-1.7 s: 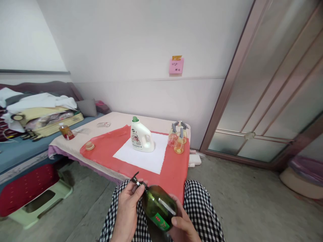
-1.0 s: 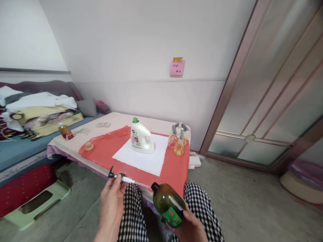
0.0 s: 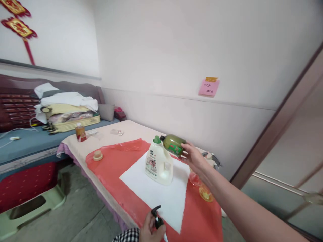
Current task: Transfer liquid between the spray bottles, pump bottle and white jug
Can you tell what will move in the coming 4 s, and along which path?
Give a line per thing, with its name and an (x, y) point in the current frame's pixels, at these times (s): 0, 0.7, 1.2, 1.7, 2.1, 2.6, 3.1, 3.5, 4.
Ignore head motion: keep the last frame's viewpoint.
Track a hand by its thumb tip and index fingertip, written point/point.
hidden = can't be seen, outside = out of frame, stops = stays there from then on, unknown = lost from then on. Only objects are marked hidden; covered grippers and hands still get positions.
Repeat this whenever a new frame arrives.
dark green pump bottle: (175, 145) (167, 136) (161, 131) (160, 131) (169, 141) (201, 215) outside outside outside
black pump head with tube: (158, 219) (158, 219) (158, 219) (158, 220) (157, 221) (147, 219) (133, 241) outside outside
left hand: (165, 224)/(159, 211) (166, 222)/(160, 214) (163, 224)/(161, 215) (162, 224)/(161, 214) (165, 227)/(161, 215) (153, 219)/(145, 207) outside/(134, 220) outside outside
right hand: (181, 144)/(181, 142) (166, 135)/(172, 126) (158, 124)/(162, 123) (156, 126)/(161, 121) (173, 135)/(175, 134) (218, 217)/(203, 216) outside outside outside

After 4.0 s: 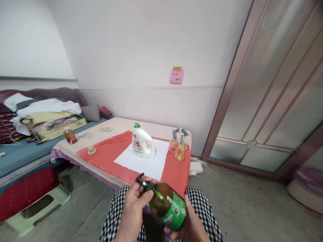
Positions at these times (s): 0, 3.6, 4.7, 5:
dark green pump bottle: (168, 206) hidden (126, 139) (126, 139)
black pump head with tube: (145, 184) hidden (125, 131) (125, 131)
yellow ribbed spray bottle: (180, 153) (180, 153) (161, 175) (161, 200)
grey trigger spray head: (182, 139) (182, 139) (150, 154) (146, 172)
left hand: (152, 189)/(149, 180) (146, 151)/(140, 145) (160, 155)/(157, 155) (155, 175)/(156, 173)
right hand: (181, 192)/(163, 200) (168, 168)/(162, 173) (174, 167)/(162, 168) (172, 187)/(158, 193)

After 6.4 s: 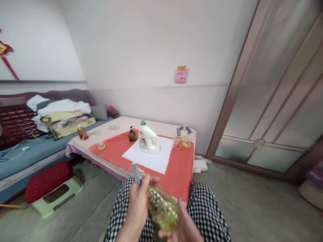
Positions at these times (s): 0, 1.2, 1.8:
yellow ribbed spray bottle: (163, 208) (178, 174) (153, 125)
grey trigger spray head: (138, 175) (130, 161) (139, 159)
left hand: (147, 174)/(150, 177) (137, 157)/(138, 158) (143, 158)/(146, 161)
right hand: (175, 196)/(156, 203) (187, 176)/(179, 172) (153, 122)/(156, 119)

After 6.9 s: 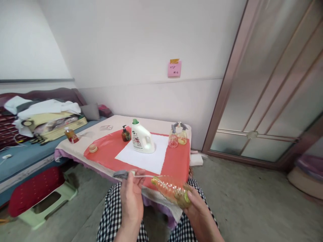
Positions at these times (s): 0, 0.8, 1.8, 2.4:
yellow ribbed spray bottle: (172, 190) (164, 196) (161, 204) (161, 205)
grey trigger spray head: (124, 175) (135, 175) stops
left hand: (131, 172)/(137, 170) (143, 174)/(149, 173) (140, 175)/(146, 174) (141, 176)/(146, 176)
right hand: (188, 190)/(182, 182) (177, 201)/(177, 195) (174, 198)/(165, 199) (176, 195)/(162, 196)

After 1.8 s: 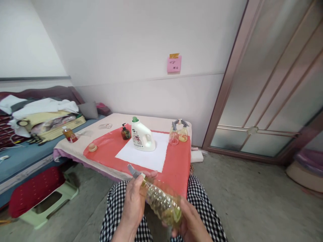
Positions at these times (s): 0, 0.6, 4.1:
yellow ribbed spray bottle: (164, 203) (164, 204) (118, 137)
grey trigger spray head: (135, 173) (135, 175) (113, 128)
left hand: (142, 175)/(148, 174) (143, 176)/(148, 176) (179, 131)/(177, 131)
right hand: (178, 198)/(168, 198) (180, 194)/(165, 195) (167, 177)/(165, 169)

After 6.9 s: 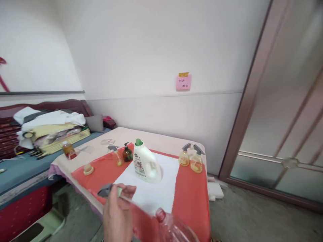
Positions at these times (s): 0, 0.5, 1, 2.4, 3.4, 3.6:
pink clear spray bottle: (163, 181) (158, 152) (145, 139) (161, 158) (156, 178) (154, 186)
grey trigger spray head: (109, 191) (123, 169) (117, 168) (117, 166) (134, 168) (134, 168)
left hand: (119, 185)/(124, 190) (128, 165)/(132, 168) (123, 163)/(128, 166) (121, 162)/(126, 164) (139, 166)/(143, 168) (139, 166)/(142, 169)

